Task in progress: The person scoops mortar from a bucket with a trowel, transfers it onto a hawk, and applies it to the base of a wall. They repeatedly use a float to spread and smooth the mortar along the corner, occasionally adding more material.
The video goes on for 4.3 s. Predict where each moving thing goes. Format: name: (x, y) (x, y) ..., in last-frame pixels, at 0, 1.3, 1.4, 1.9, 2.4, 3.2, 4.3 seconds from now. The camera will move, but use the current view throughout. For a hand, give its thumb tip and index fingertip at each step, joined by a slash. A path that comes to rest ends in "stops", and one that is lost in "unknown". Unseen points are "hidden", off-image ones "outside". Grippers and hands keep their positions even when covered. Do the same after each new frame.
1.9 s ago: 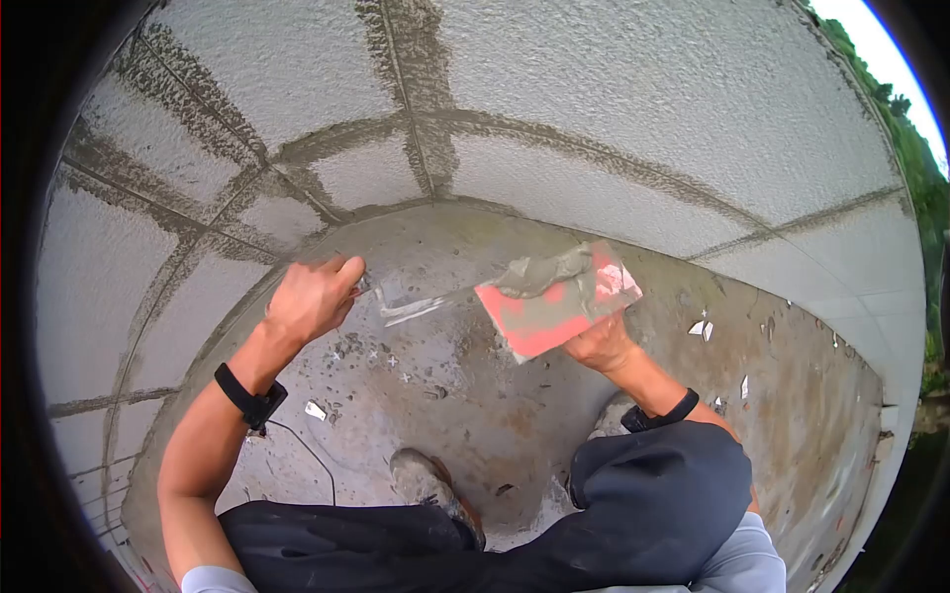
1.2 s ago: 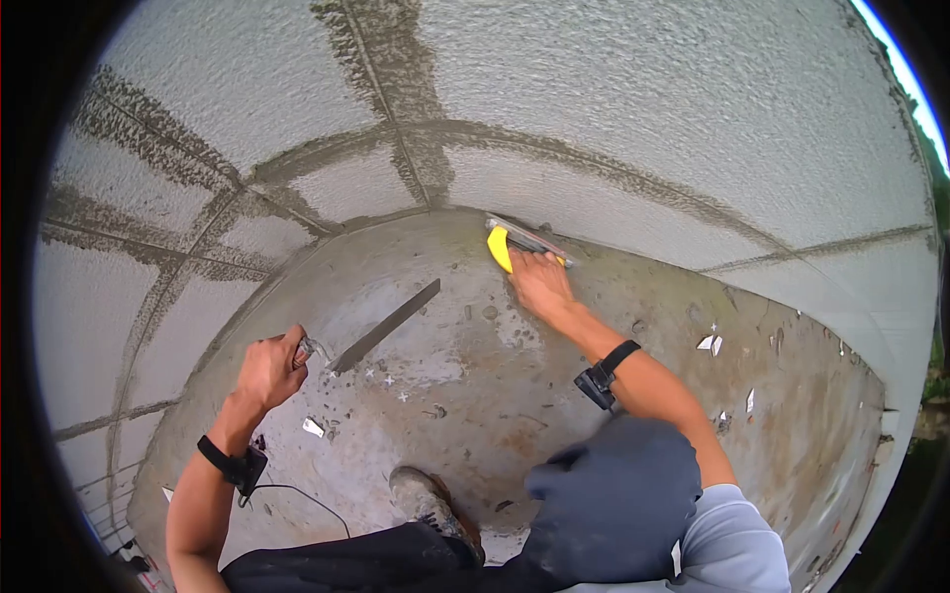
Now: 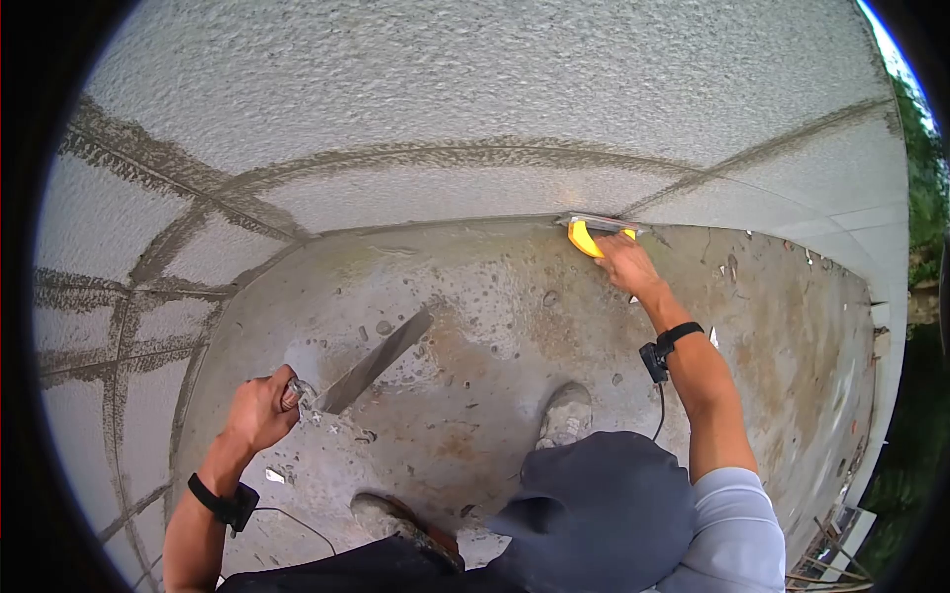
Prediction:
metal trowel: (356, 380) (322, 350) (328, 331) (359, 354) (286, 346) (288, 367) (338, 355)
red float with yellow handle: (598, 233) (470, 347) (456, 360) (443, 348) (459, 324) (393, 253) (575, 239)
left hand: (290, 406)/(285, 389) (308, 419)/(301, 406) (293, 398)/(284, 381) (284, 388)/(279, 364) (243, 396)/(234, 387) (250, 421)/(240, 408) (289, 404)/(281, 389)
right hand: (598, 263)/(595, 242) (485, 399)/(478, 371) (479, 400)/(460, 378) (464, 360)/(454, 355) (475, 352)/(462, 338) (395, 285)/(391, 266) (572, 271)/(576, 252)

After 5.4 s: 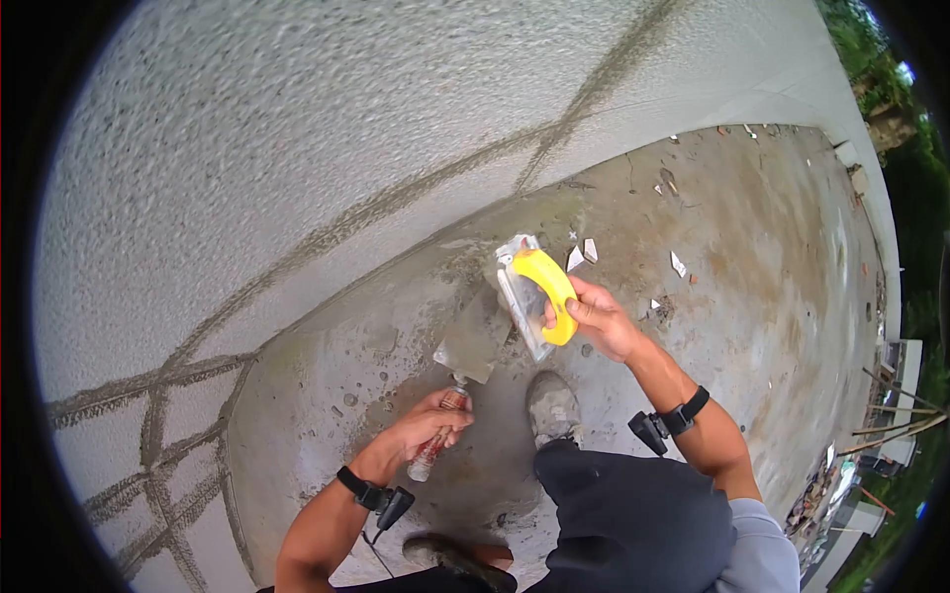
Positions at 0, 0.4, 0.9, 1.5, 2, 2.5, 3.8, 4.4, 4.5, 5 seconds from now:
metal trowel: (466, 356) (464, 339) (503, 307) (462, 361) (347, 407) (333, 406) (348, 415) (324, 404) (324, 402) (331, 397)
red float with yellow handle: (534, 294) (574, 336) (557, 314) (543, 289) (512, 218) (458, 262) (515, 224) (481, 286) (516, 253) (526, 242)
left hand: (472, 420)/(467, 408) (460, 415)/(455, 401) (469, 365)/(455, 351) (388, 406)/(379, 400) (309, 476)/(297, 458) (301, 475)/(286, 458) (310, 479)/(298, 463) (298, 470)/(286, 456) stops
right hand: (571, 301)/(542, 290) (593, 338)/(582, 320) (593, 306)/(556, 297) (562, 285)/(535, 274) (539, 221)/(524, 219) (488, 262)/(470, 260) (541, 223)/(527, 224) (513, 269)/(488, 268) (548, 249)/(524, 245) (555, 247)/(536, 243)

